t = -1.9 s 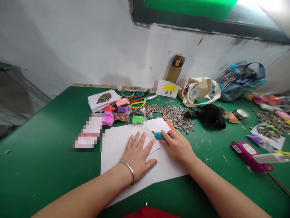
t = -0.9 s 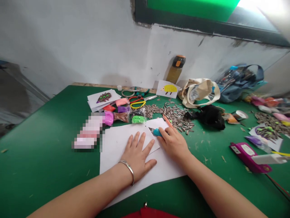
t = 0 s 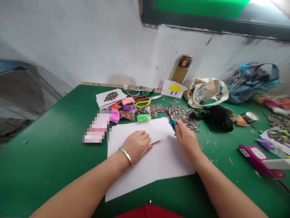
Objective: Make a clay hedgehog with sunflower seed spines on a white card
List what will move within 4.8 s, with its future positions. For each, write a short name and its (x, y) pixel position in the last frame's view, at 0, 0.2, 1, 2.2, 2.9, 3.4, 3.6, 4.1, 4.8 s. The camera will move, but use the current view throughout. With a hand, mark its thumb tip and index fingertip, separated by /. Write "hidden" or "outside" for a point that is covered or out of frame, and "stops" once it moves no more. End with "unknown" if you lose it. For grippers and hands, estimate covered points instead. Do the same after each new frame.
blue utility knife: (173, 123) (175, 128) (173, 134) (168, 136) (166, 140) (169, 135) stops
left hand: (152, 145)/(151, 143) (149, 140)/(147, 142) (149, 145)/(151, 132) (146, 141)/(146, 137) (147, 139)/(150, 131) unknown
right hand: (176, 127)/(173, 120) (171, 129)/(170, 125) (176, 141)/(170, 133) (177, 139)/(169, 134) (174, 142)/(164, 137) (178, 138)/(169, 132) stops

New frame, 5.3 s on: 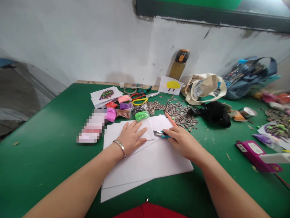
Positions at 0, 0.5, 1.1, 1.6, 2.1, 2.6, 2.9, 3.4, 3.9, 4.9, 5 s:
blue utility knife: (164, 134) (165, 132) (165, 132) (163, 131) (164, 134) (164, 132) (163, 137) (163, 140) (160, 143) (150, 146) (150, 145)
left hand: (144, 139)/(146, 129) (144, 139)/(146, 129) (144, 139)/(146, 129) (145, 139)/(149, 126) (145, 139)/(150, 127) (146, 139)/(150, 129) (146, 139)/(150, 129) (150, 145)/(151, 130) (151, 147)/(151, 130) (149, 139)/(150, 130) unknown
right hand: (171, 137)/(162, 132) (173, 135)/(165, 129) (173, 135)/(165, 129) (171, 135)/(163, 128) (173, 137)/(164, 130) (173, 135)/(164, 129) (171, 139)/(161, 135) (170, 142)/(161, 137) (167, 145)/(158, 138) (157, 151)/(151, 142) (157, 151)/(151, 142)

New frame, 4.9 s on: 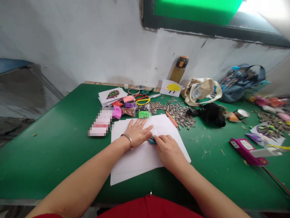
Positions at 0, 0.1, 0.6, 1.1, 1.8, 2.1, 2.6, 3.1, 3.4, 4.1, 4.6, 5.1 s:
blue utility knife: (153, 140) (153, 140) (149, 141) (145, 141) (141, 144) (140, 151) (172, 137) (157, 127) (161, 127) stops
folded white paper card: (147, 127) (147, 127) (147, 127) (146, 127) (147, 129) (146, 130) (147, 128) (145, 124) (146, 124) (143, 121) (136, 110) (143, 114)
right hand: (159, 144)/(154, 137) (159, 144)/(153, 137) (155, 145)/(149, 136) (152, 145)/(145, 137) (146, 149)/(139, 141) (150, 155)/(140, 146) (172, 136)/(171, 129) (152, 125)/(152, 125) (156, 124)/(155, 125) (155, 124)/(153, 125) (154, 127)/(155, 133) (155, 127)/(155, 132)

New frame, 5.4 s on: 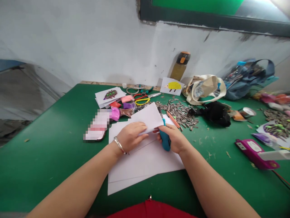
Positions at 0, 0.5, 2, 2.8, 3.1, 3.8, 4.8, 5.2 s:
blue utility knife: (164, 134) (173, 128) (171, 133) stops
left hand: (147, 134)/(149, 129) (142, 129)/(144, 130) (145, 132)/(145, 125) stops
right hand: (158, 126)/(157, 129) (166, 126)/(165, 126) (175, 138)/(170, 132) (177, 137)/(171, 132) (176, 136)/(171, 132) stops

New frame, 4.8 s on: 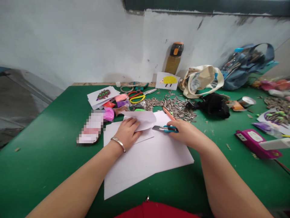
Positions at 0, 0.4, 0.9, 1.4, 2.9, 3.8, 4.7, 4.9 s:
right hand: (171, 133)/(167, 129) (171, 133)/(167, 130) (171, 133)/(167, 130) (171, 133)/(168, 130) (169, 132)/(164, 131) (170, 133)/(162, 129) (171, 127)/(163, 125) (172, 129)/(164, 126)

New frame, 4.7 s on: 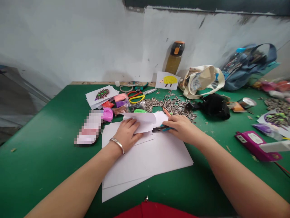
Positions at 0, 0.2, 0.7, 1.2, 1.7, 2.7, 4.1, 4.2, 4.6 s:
blue utility knife: (164, 128) (165, 130) (165, 135) (164, 138) (163, 140) (159, 145) (157, 150) (162, 148) (170, 144)
right hand: (170, 129)/(163, 126) (172, 130)/(164, 127) (168, 136)/(161, 133) (168, 140)/(162, 136) (167, 143)/(161, 138) (163, 149)/(158, 142) (163, 154)/(158, 146) (167, 153)/(162, 145) (174, 149)/(171, 140)

